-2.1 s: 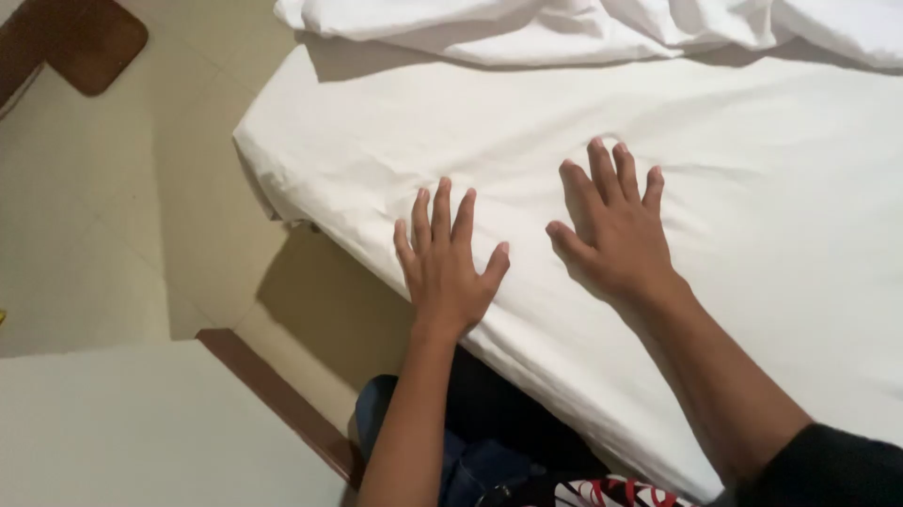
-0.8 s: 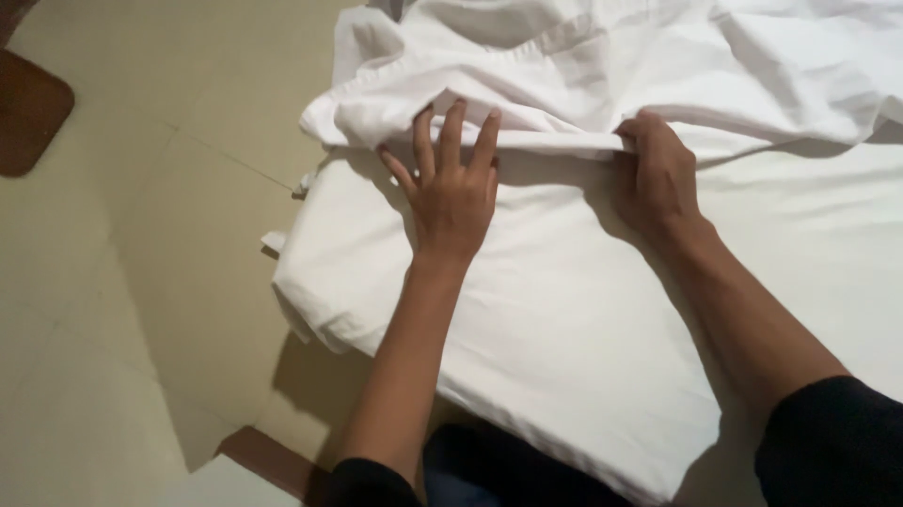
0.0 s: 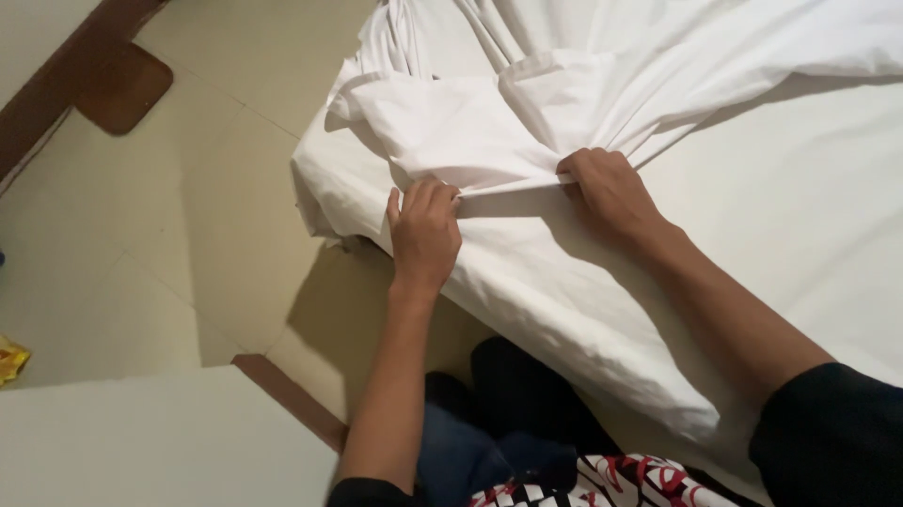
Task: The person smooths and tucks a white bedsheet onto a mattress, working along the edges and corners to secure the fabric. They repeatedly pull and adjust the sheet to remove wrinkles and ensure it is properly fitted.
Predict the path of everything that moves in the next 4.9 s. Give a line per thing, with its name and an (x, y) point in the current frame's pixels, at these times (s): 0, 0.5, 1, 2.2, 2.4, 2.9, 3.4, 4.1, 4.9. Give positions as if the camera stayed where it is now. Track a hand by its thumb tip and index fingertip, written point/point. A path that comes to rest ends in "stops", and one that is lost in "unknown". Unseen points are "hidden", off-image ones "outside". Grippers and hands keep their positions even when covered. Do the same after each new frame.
white bedsheet: (593, 77) (553, 95) (555, 96) (611, 118) (607, 124) (590, 161) (609, 166) (613, 197) (490, 190)
left hand: (455, 205)/(455, 194) (467, 238)/(465, 229) (443, 169)/(435, 139) (422, 157)/(405, 130) (401, 173)/(392, 164) (386, 220)/(374, 211) (423, 200)/(396, 190) (398, 272)/(393, 279) (428, 264)/(404, 226)
right hand: (570, 185)/(564, 173) (579, 212)/(570, 198) (541, 166)/(545, 140) (480, 185)/(482, 162) (475, 193)/(469, 182) (457, 231)/(456, 214) (465, 160)/(436, 128) (426, 224)/(416, 211) (488, 242)/(485, 183)

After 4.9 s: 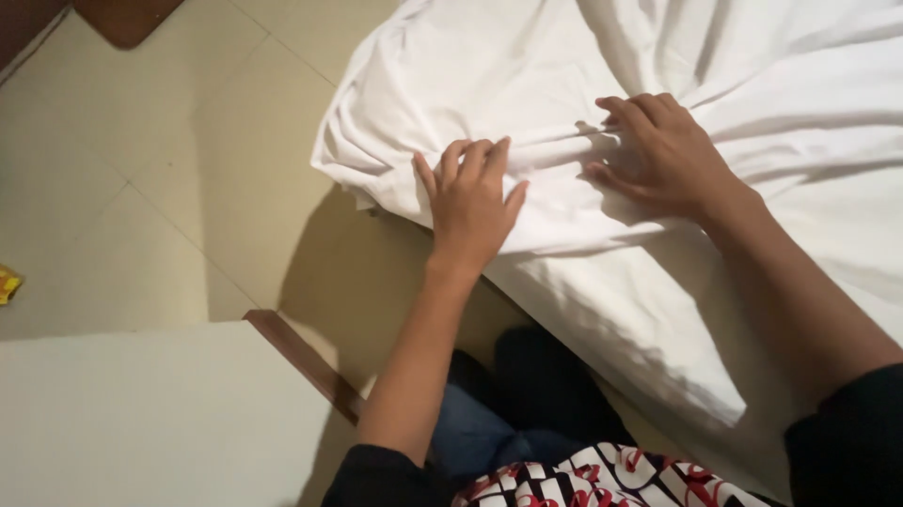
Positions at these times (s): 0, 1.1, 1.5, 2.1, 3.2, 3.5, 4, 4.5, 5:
white bedsheet: (607, 113) (582, 175) (552, 162) (590, 162) (669, 160) (664, 144) (669, 148) (662, 170) (622, 159)
left hand: (523, 188)/(505, 145) (507, 299)/(501, 284) (592, 292)/(590, 250) (601, 281)/(601, 273) (512, 148)/(502, 104) (518, 136)/(491, 97) (488, 113)/(481, 109) (488, 158)/(482, 159) (509, 219)/(500, 222)
right hand: (591, 170)/(599, 107) (599, 328)/(584, 300) (699, 246)/(692, 237) (717, 292)/(717, 290) (555, 126)/(546, 77) (551, 110)/(550, 94) (563, 91)/(559, 84) (562, 135)/(562, 132) (561, 208)/(561, 207)

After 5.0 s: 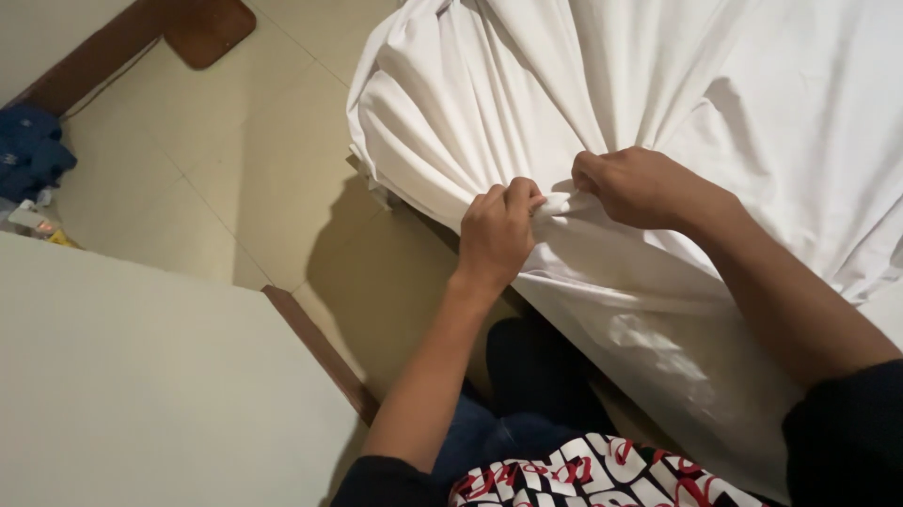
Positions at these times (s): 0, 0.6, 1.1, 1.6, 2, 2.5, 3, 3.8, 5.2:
white bedsheet: (649, 134) (655, 161) (657, 181) (664, 182) (659, 168) (635, 137) (662, 151) (694, 197) (621, 212)
left hand: (539, 195)/(530, 199) (448, 174)/(467, 141) (464, 138)/(472, 91) (459, 141)/(464, 127) (482, 180)/(484, 166) (537, 222)/(536, 208) (501, 174)/(493, 159) (546, 167)/(521, 121) (425, 227)/(406, 215)
right hand: (589, 185)/(589, 186) (536, 164)/(530, 128) (504, 160)/(514, 138) (543, 132)/(539, 117) (549, 156)/(547, 140) (557, 182)/(552, 168) (555, 151)/(559, 122) (580, 125)/(571, 103) (486, 155)/(473, 122)

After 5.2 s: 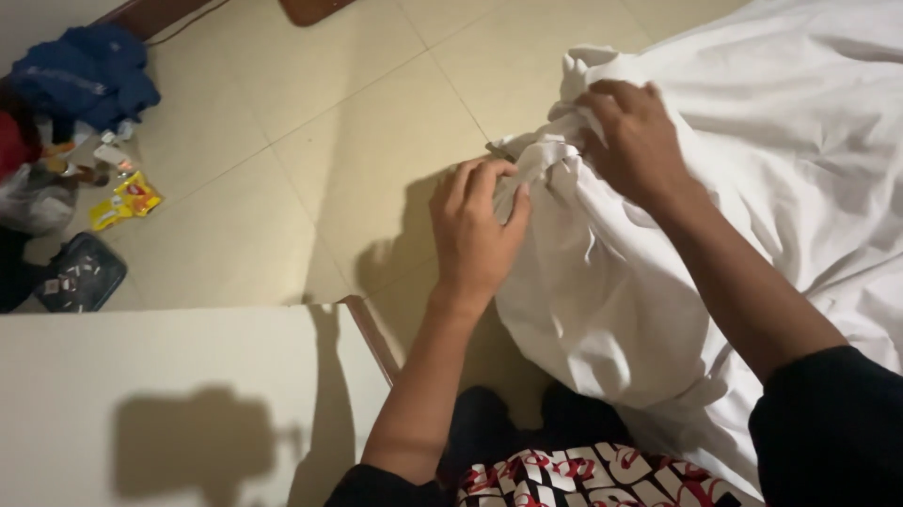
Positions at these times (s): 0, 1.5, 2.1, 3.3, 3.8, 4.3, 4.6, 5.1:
white bedsheet: (727, 211) (772, 140) (763, 200) (759, 198) (761, 206) (787, 204) (778, 203) (756, 206)
left hand: (524, 188)/(510, 171) (641, 192)/(661, 166) (577, 160)/(592, 122) (639, 157)/(636, 141) (692, 204)/(694, 182) (609, 154)/(596, 105) (597, 149)/(581, 107) (594, 140)/(580, 91)
right hand: (582, 136)/(580, 100) (719, 217)/(706, 193) (623, 163)/(657, 78) (761, 141)/(775, 129) (770, 205)/(785, 174) (655, 127)/(704, 53) (644, 150)/(682, 70) (670, 129)/(676, 116)

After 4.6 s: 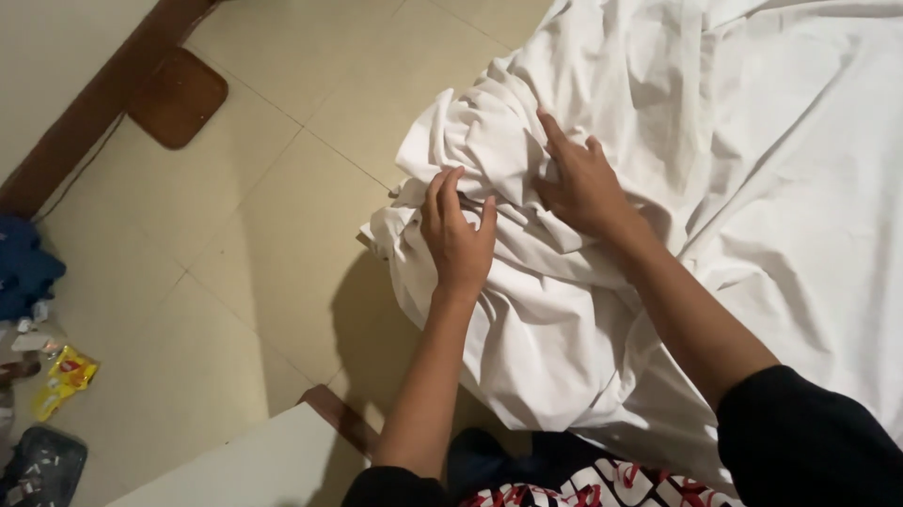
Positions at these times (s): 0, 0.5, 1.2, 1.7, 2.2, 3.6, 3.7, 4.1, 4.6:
white bedsheet: (663, 211) (645, 219) (607, 202) (594, 206) (603, 226) (588, 204) (584, 203) (586, 215) (597, 232)
left hand: (490, 201)/(460, 170) (486, 192)/(456, 155) (508, 165)/(508, 151) (532, 205)/(532, 191) (465, 181)/(437, 151) (545, 209)/(535, 190) (531, 200)/(520, 188) (486, 185)/(476, 162) (480, 163)/(469, 134)
right hand: (537, 188)/(545, 111) (551, 165)/(551, 153) (636, 120)/(639, 118) (598, 146)/(597, 132) (541, 116)/(545, 77) (613, 118)/(608, 113) (612, 117)/(609, 117) (560, 113)/(562, 93) (551, 113)/(542, 72)

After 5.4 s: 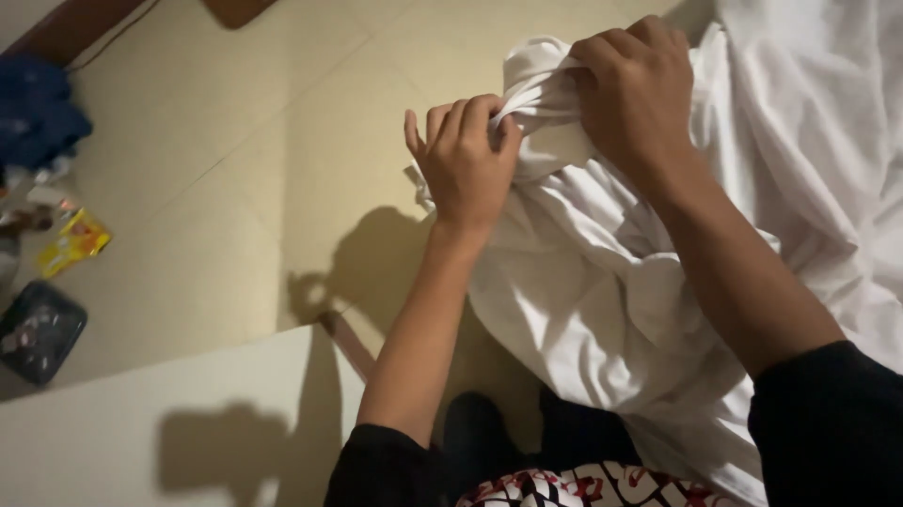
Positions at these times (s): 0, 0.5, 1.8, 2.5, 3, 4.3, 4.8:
white bedsheet: (720, 218) (682, 226) (718, 245) (659, 244) (713, 253) (636, 240) (653, 239)
left hand: (504, 119)/(497, 109) (412, 159)/(401, 154) (520, 169)/(515, 153) (410, 184)/(397, 175) (477, 188)/(474, 146) (344, 178)/(332, 167) (501, 219)/(498, 181)
right hand: (585, 73)/(578, 65) (473, 116)/(462, 100) (573, 145)/(576, 139) (466, 185)/(468, 129) (548, 196)/(559, 124) (445, 169)/(438, 133) (571, 183)/(544, 151)

